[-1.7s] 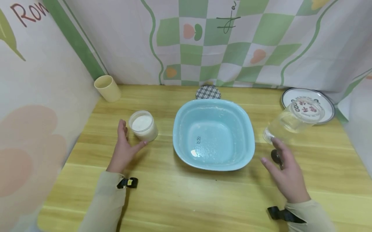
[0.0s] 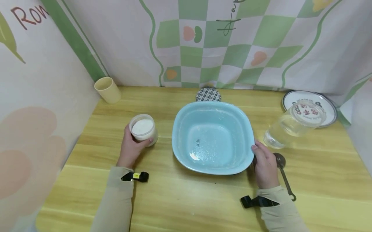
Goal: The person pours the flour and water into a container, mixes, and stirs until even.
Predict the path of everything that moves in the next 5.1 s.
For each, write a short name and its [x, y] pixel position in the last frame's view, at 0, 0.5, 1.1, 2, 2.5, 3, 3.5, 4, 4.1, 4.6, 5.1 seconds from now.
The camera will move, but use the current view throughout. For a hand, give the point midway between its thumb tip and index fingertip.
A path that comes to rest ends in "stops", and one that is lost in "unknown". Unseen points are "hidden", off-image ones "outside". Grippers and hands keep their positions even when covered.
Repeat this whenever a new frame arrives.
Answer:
small clear jar of flour: [144, 130] [151, 130] [158, 125] [175, 121] [178, 122] [179, 123] stops
left hand: [152, 130] [159, 131] [167, 126] [186, 123] [188, 123] [190, 124] [190, 124] [190, 125] stops

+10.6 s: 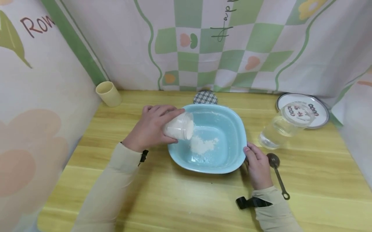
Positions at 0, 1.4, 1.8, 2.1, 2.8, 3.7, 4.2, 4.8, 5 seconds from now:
small clear jar of flour: [179, 126] [175, 126] [173, 124] [172, 121] [154, 121] [149, 128] [151, 129] [147, 127] [147, 127]
left hand: [189, 127] [184, 127] [183, 125] [181, 123] [161, 121] [156, 128] [157, 128] [153, 127] [152, 126]

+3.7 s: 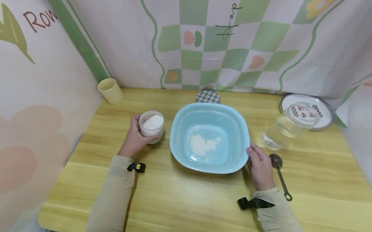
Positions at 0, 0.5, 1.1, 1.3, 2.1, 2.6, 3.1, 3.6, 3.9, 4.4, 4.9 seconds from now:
left hand: [159, 126] [159, 127] [155, 125] [155, 125] [172, 131] [176, 128] [179, 123] [183, 122] stops
right hand: [254, 144] [254, 144] [254, 144] [254, 144] [255, 144] [255, 144] [264, 144] [300, 134] [296, 127] [293, 123] [288, 119]

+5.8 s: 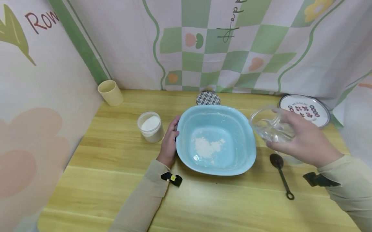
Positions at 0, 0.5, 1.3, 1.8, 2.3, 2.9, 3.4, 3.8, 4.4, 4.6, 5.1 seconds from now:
tall clear water jar: [277, 133] [275, 135] [272, 138] [272, 138] [272, 137] [271, 137] [271, 135] [279, 129] [282, 124] stops
right hand: [276, 126] [270, 130] [266, 135] [266, 135] [266, 135] [264, 135] [268, 127] [281, 121] [288, 117] [288, 114] [293, 118]

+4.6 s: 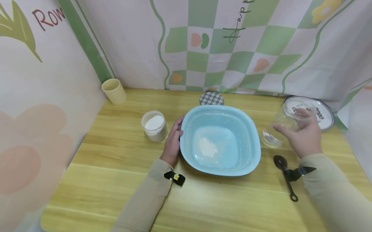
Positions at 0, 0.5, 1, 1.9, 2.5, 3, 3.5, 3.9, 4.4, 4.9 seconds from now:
right hand: [292, 116] [297, 120] [300, 161] [296, 189] [298, 192] [303, 195] [301, 194] stops

